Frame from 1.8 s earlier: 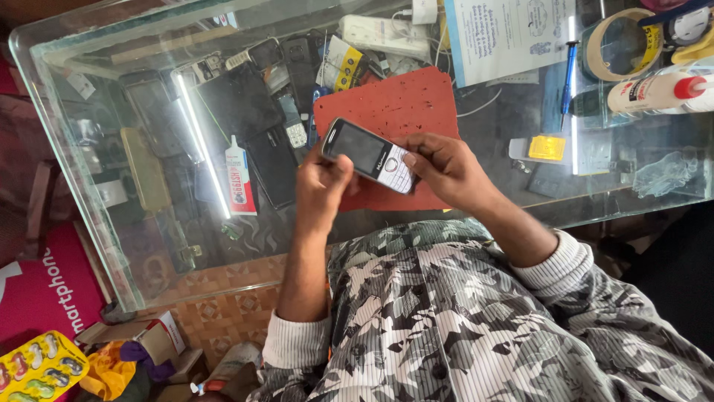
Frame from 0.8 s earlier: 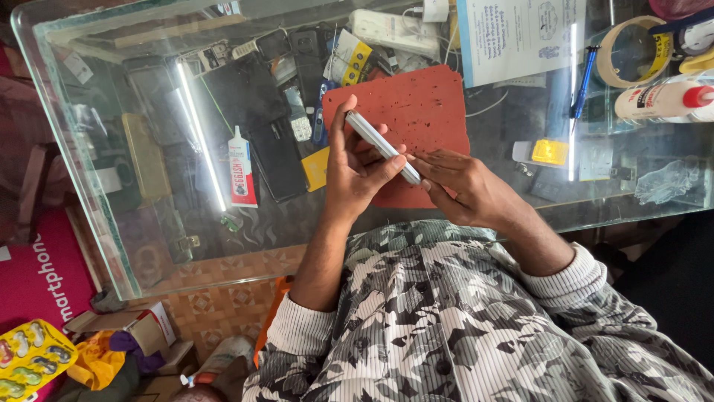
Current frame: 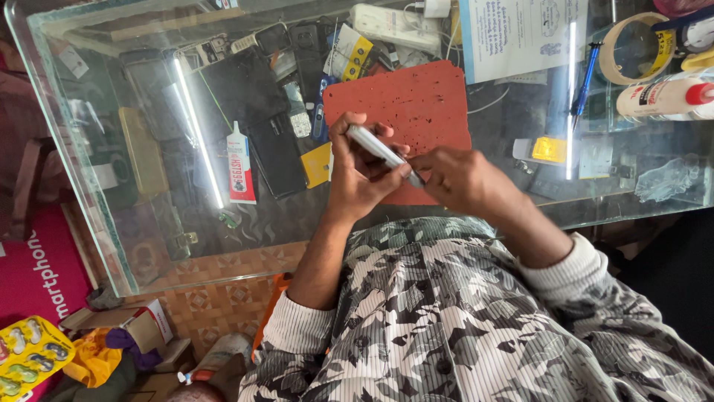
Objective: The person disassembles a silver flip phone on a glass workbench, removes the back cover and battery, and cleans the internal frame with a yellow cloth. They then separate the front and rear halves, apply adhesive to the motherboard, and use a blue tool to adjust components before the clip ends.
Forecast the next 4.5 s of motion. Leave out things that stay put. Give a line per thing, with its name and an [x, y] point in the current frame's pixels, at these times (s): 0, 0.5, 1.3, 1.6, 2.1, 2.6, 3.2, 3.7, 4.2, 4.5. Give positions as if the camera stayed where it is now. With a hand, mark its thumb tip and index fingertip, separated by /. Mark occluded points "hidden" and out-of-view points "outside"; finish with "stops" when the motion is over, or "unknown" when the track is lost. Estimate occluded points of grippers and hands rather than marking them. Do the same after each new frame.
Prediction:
silver keypad phone body: [384, 155] [385, 151] [375, 155] [323, 148] [350, 153] [367, 148] [375, 148] [385, 152] [394, 153] [396, 153]
silver phone front cover with keypad: [387, 152] [387, 148] [378, 151] [325, 142] [351, 146] [370, 144] [377, 144] [388, 149] [398, 149] [399, 150]
left hand: [405, 169]/[365, 119] [405, 164]/[363, 114] [395, 163]/[352, 124] [340, 152]/[285, 120] [370, 161]/[317, 122] [384, 156]/[339, 112] [397, 162]/[357, 118] [406, 171]/[374, 125] [420, 177]/[385, 124] [421, 179]/[388, 122]
right hand: [428, 175]/[419, 157] [432, 182]/[416, 160] [431, 179]/[430, 161] [425, 209]/[427, 202] [446, 117]/[452, 116] [428, 173]/[412, 150] [422, 175]/[405, 149] [424, 177]/[409, 154] [423, 181]/[418, 156] [423, 177]/[419, 157]

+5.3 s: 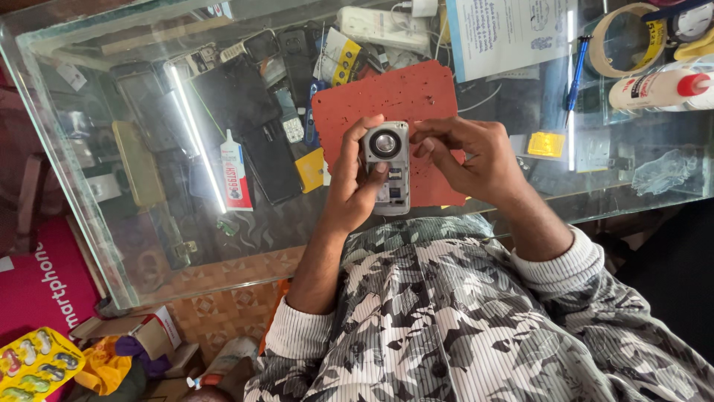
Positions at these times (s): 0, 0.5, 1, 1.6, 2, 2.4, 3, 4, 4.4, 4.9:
silver keypad phone body: [388, 168] [389, 180] [392, 180] [400, 185] [403, 187] [403, 188] [395, 180] [389, 166] [399, 171] [401, 166]
blue screwdriver: [576, 78] [576, 78] [576, 78] [576, 78] [576, 78] [576, 78] [576, 78] [508, 97] [442, 150] [408, 179]
left hand: [387, 163]/[376, 121] [383, 174]/[390, 122] [384, 175]/[395, 119] [390, 182]/[405, 130] [392, 182]/[406, 135] [390, 185]/[409, 136] [387, 173]/[389, 122] [403, 214]/[355, 162] [394, 199]/[369, 170] [394, 197]/[366, 168]
right hand: [427, 143]/[419, 129] [424, 145]/[419, 139] [438, 133]/[439, 130] [469, 108]/[466, 120] [483, 90]/[478, 106] [472, 106]/[470, 104] [491, 103]/[500, 80] [513, 123]/[504, 114] [433, 173]/[461, 125] [409, 194]/[423, 168]

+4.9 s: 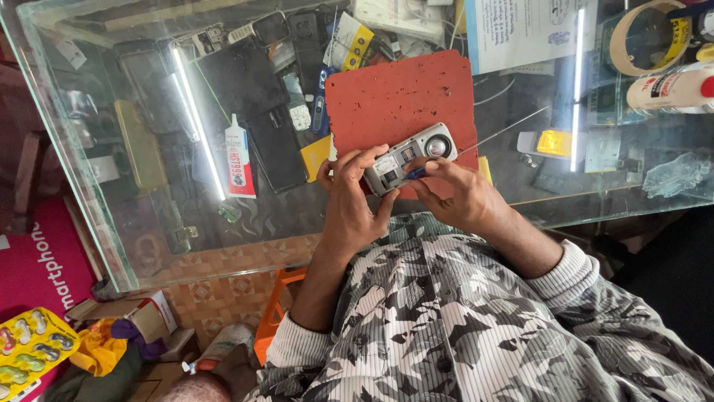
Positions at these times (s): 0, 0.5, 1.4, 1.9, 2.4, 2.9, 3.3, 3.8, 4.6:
silver keypad phone body: [409, 159] [410, 158] [411, 157] [409, 158] [410, 158] [412, 156] [413, 159] [411, 156] [413, 143]
blue screwdriver: [417, 172] [402, 181] [401, 189] [403, 182] [406, 176] [405, 179] [559, 101] [506, 128] [461, 174]
left hand: [400, 190]/[374, 159] [399, 190]/[369, 159] [395, 189]/[369, 165] [397, 191]/[373, 172] [396, 190]/[378, 166] [397, 193]/[387, 189] [400, 191]/[387, 191] [398, 192]/[385, 190] [396, 180]/[384, 182]
right hand: [415, 187]/[432, 162] [407, 191]/[413, 175] [411, 203]/[405, 202] [401, 186]/[407, 169] [404, 200]/[412, 180] [411, 186]/[412, 166] [527, 110]/[557, 75] [491, 120]/[489, 119] [434, 190]/[463, 112]

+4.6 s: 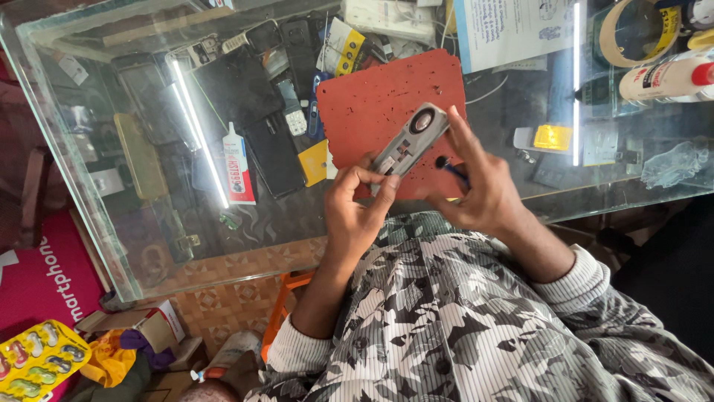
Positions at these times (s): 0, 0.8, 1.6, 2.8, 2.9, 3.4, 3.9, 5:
silver keypad phone body: [408, 143] [396, 149] [370, 148] [371, 148] [368, 146] [316, 148] [322, 149] [389, 154]
silver phone front cover with keypad: hidden [402, 147] [403, 130] [534, 77] [537, 68] stops
blue screwdriver: [456, 172] [431, 204] [449, 177] [563, 107] [523, 126] [397, 194] [401, 164] [501, 98]
left hand: [393, 180]/[381, 183] [409, 186]/[409, 190] [384, 180]/[382, 180] [374, 183]/[369, 155] [373, 183]/[365, 154] [321, 181]/[313, 152] [330, 183]/[319, 153] [396, 204]/[387, 167]
right hand: [432, 189]/[457, 111] [433, 210]/[418, 157] [440, 176]/[434, 159] [542, 113]/[560, 105] [500, 129]/[512, 120] [405, 197]/[399, 186] [400, 163]/[414, 155] [461, 151]/[460, 129]

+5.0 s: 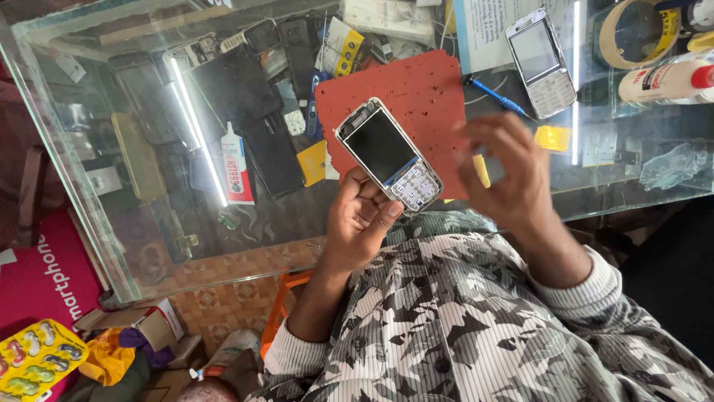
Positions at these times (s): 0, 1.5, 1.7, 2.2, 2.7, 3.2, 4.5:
silver keypad phone body: [388, 155] [379, 156] [378, 160] [385, 163] [380, 169] [390, 154] [388, 155]
left hand: [395, 205]/[386, 168] [397, 201]/[379, 168] [396, 204]/[379, 166] [414, 203]/[395, 166] [405, 193]/[390, 170] [398, 180]/[393, 157] [396, 179]/[369, 133]
right hand: [460, 152]/[459, 130] [426, 186]/[424, 168] [427, 188]/[425, 174] [430, 173]/[431, 163] [420, 184]/[415, 171] [416, 181]/[414, 171] [495, 203]/[497, 194]

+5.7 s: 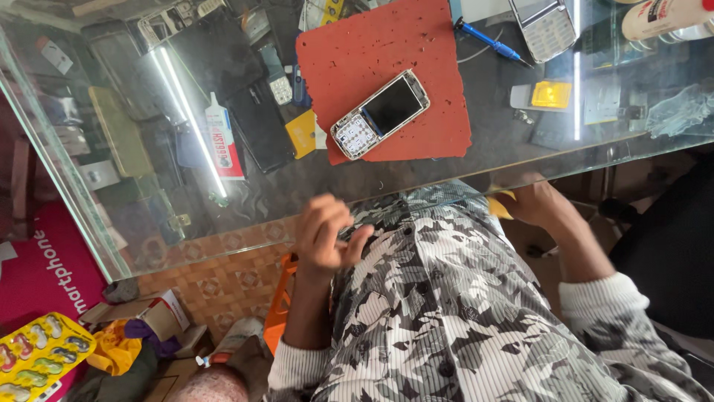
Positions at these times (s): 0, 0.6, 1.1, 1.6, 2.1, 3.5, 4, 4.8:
silver keypad phone body: [379, 115] [380, 116] [401, 115] [394, 116] [402, 114] [396, 117] [401, 119] [402, 119]
yellow cleaning cloth: [500, 204] [480, 184] [453, 124] [414, 97] [436, 84] [408, 104] [427, 85] [426, 89]
left hand: [369, 225]/[347, 221] [382, 148]/[348, 111] [405, 146]/[382, 121] [402, 143]/[391, 126] [400, 142]/[391, 124] [400, 144]/[393, 119] [404, 143]/[393, 121] [412, 141]/[400, 116]
right hand: [490, 194]/[486, 178] [500, 188]/[521, 208] [450, 128]/[456, 114] [426, 118]/[409, 97] [438, 113]/[428, 82] [417, 132]/[403, 107] [429, 105]/[424, 86] [426, 108]/[415, 92]

